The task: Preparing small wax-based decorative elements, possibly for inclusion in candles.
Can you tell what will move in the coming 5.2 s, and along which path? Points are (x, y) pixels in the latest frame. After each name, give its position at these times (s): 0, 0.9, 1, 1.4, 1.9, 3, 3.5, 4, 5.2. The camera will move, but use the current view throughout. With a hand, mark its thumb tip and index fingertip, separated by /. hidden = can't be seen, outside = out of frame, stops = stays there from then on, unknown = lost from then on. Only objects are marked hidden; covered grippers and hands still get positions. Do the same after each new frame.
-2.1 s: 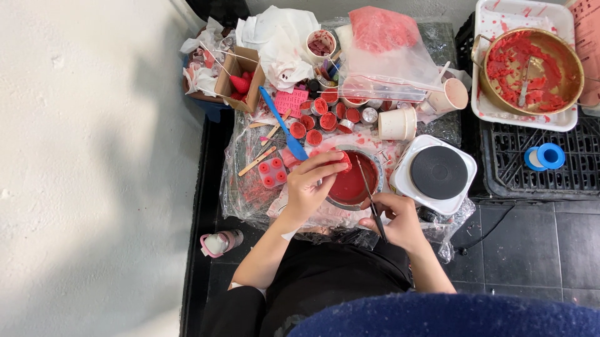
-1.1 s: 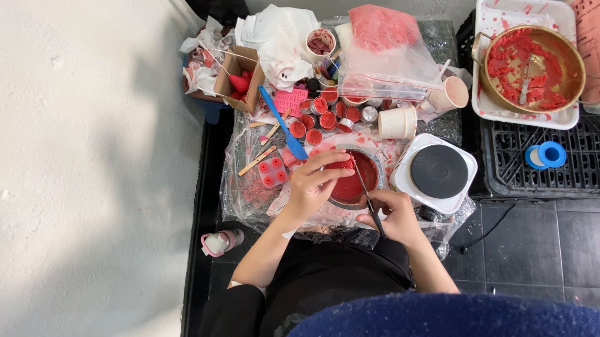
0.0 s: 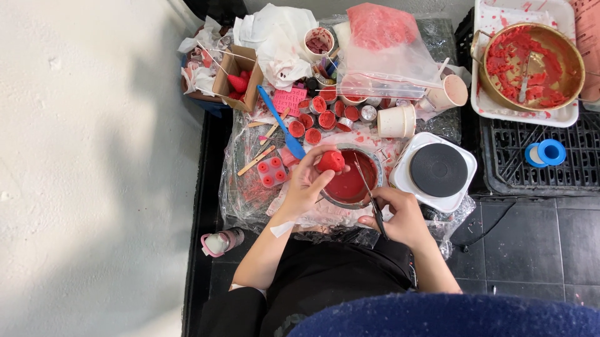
left hand: (333, 173)/(334, 148) (321, 158)/(340, 157) (325, 160)/(340, 154) (332, 167)/(339, 150) (344, 177)/(340, 149) (339, 174)/(337, 152) (338, 173)/(335, 152) (339, 174)/(332, 154) (327, 170)/(338, 159)
right hand: (358, 222)/(367, 201) (352, 211)/(369, 193) (354, 213)/(370, 193) (353, 217)/(368, 194) (353, 217)/(369, 196) (357, 217)/(371, 198) (356, 220)/(369, 197) (354, 216)/(370, 197) (350, 215)/(367, 194)

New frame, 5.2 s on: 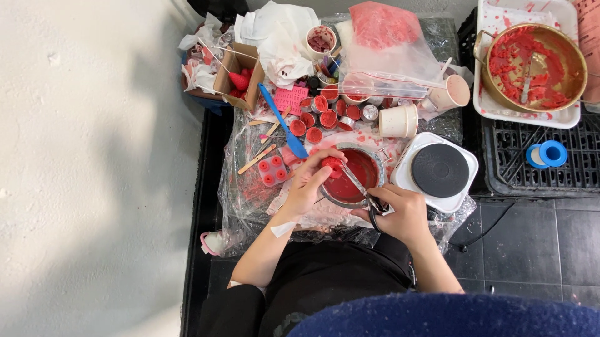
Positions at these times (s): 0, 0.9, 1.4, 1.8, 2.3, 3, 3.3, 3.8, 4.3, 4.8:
black-handled scissors: (367, 197) (372, 195) (369, 196) (373, 191) (367, 195) (371, 193) (374, 189) (379, 182) stops
large red wax strawberry: (332, 167) (335, 162) (338, 161) (323, 158) (325, 163) (323, 156) (286, 150) (275, 135) (263, 124) (292, 98)
left hand: (330, 169)/(341, 158) (332, 169)/(339, 152) (338, 171)/(341, 152) (314, 152)/(327, 147) (317, 152)/(333, 153) (321, 156)/(329, 147) (296, 159)/(289, 140) (280, 143)/(271, 127) (268, 132)/(260, 116) (296, 110)/(288, 84)
right hand: (352, 214)/(369, 193) (356, 211)/(375, 191) (354, 209)/(371, 191) (359, 206)/(375, 189) (356, 212)/(370, 192) (358, 213)/(371, 193) (363, 208)/(378, 190) (367, 196)/(386, 181) stops

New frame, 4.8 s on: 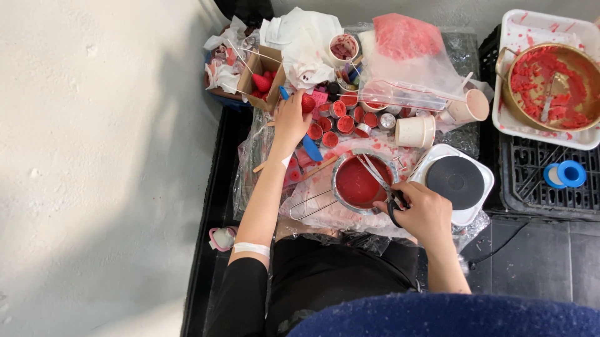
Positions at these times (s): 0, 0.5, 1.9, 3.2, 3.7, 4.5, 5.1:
black-handled scissors: (387, 188) (391, 188) (378, 135) (369, 143) stops
translucent four-cavity silicone mold: (292, 171) (292, 171) (284, 169) (352, 167) stops
left hand: (309, 115)/(303, 89) (359, 154)/(356, 140) (290, 173)/(283, 150) (367, 185)/(348, 148) (347, 166)/(345, 164) (345, 156)/(347, 159) (344, 154)/(348, 158)
right hand: (375, 204)/(394, 188) (379, 200)/(398, 188) (390, 152)/(391, 120) (370, 169)/(372, 161) (364, 168)/(363, 173) (367, 163)/(367, 166) (367, 160)/(366, 165)

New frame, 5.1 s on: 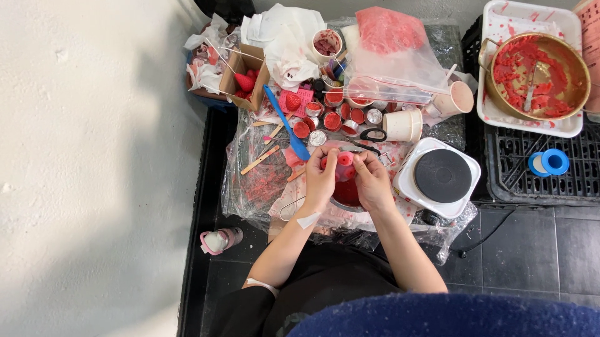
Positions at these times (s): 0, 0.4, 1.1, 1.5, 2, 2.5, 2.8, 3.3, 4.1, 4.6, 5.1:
translucent four-cavity silicone mold: (341, 166) (343, 167) (345, 163) (349, 163) (353, 166) (353, 169) (355, 170) (343, 163) hidden hidden (284, 177)
small red wax strawberry: (345, 158) (347, 159) (344, 157) (351, 156) (353, 160) (350, 162) (347, 164) (307, 155) (276, 151) (302, 160) (328, 163)
left hand: (334, 151)/(338, 155) (337, 151)/(338, 143) (334, 151)/(343, 152) (335, 156)/(346, 153) (347, 166)/(357, 150) (353, 171)/(350, 152) (353, 172)/(347, 155) (312, 163)/(307, 148) (272, 156)/(273, 140) (312, 164)/(297, 150) (337, 169)/(328, 153)
right hand: (358, 157)/(357, 161) (359, 159)/(359, 163) (358, 157)/(353, 161) (365, 155)/(360, 157) (365, 152)/(360, 155) (361, 152)/(360, 155) (358, 153)/(360, 156) (358, 146)/(350, 146) (281, 184)/(280, 176) (366, 139)/(366, 131) (364, 134)/(363, 123)

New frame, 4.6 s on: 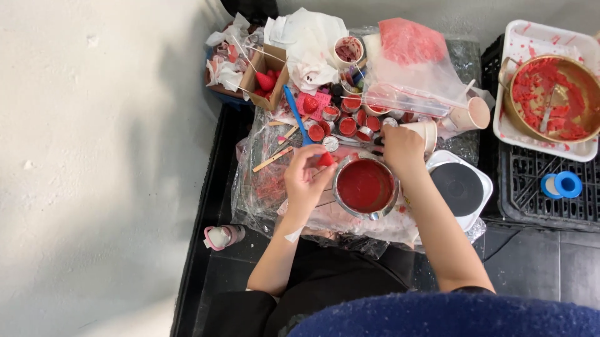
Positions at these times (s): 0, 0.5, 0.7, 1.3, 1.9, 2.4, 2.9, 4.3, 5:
black-handled scissors: (371, 145) (371, 146) (374, 139) (412, 189) (388, 202) (392, 205) (391, 206) stops
small red wax strawberry: (325, 160) (351, 165) (352, 165) (356, 162) (359, 165) (363, 167) stops
left hand: (335, 165)/(322, 150) (359, 172)/(352, 155) (359, 170)/(356, 155) (355, 168)/(355, 153) (359, 172)/(359, 157) (365, 175)/(365, 157) (366, 178)/(366, 162) (366, 178)/(363, 162) (367, 175)/(360, 160)
right hand: (384, 145)/(385, 138) (382, 140)/(382, 130) (387, 145)/(381, 129) (412, 193)/(413, 163) (387, 224)/(390, 197) (391, 228)/(394, 197) (390, 226)/(391, 200) (392, 225)/(389, 199) (387, 226)/(387, 200)

